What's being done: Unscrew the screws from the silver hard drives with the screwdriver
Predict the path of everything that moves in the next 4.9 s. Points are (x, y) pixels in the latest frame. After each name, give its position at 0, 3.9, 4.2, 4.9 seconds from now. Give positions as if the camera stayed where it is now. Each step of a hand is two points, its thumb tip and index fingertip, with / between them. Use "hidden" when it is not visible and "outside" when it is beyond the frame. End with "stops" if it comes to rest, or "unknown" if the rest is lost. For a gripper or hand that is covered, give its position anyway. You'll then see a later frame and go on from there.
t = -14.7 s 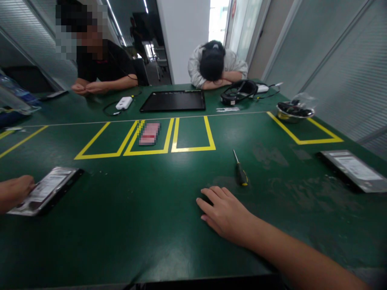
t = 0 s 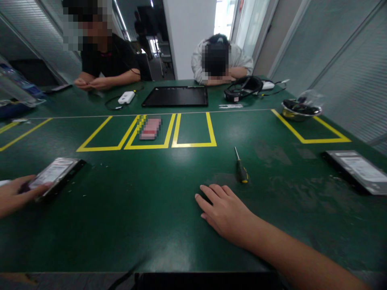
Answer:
silver hard drive: (357, 171) hidden (250, 164) (206, 174)

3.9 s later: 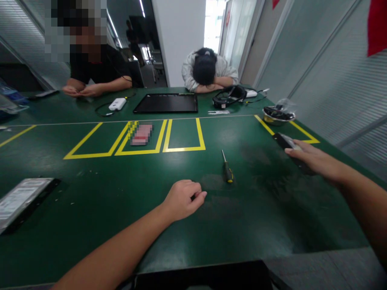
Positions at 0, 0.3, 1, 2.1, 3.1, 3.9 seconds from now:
silver hard drive: hidden (233, 165) (192, 175) (198, 190) stops
left hand: (205, 194)/(196, 201) (201, 183)/(200, 174) (184, 168)/(181, 161) (191, 170)/(191, 166) (190, 168)/(188, 172) (204, 219)/(215, 190)

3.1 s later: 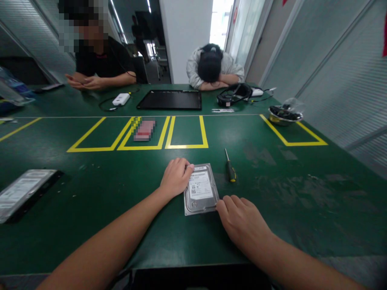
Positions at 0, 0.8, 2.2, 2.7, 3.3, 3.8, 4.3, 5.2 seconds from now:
black and yellow screwdriver: (230, 168) (230, 168) (230, 168) (230, 168) (230, 168) (230, 168) (230, 168) (233, 159)
left hand: (192, 165)/(190, 170) (205, 217)/(218, 188) (94, 173)/(79, 167) unknown
right hand: (225, 210)/(221, 214) (223, 211)/(219, 215) (204, 198)/(207, 200) (204, 198)/(207, 200) (204, 198)/(206, 199) (205, 199)/(207, 200) (204, 197)/(208, 197) (226, 164)/(225, 158)

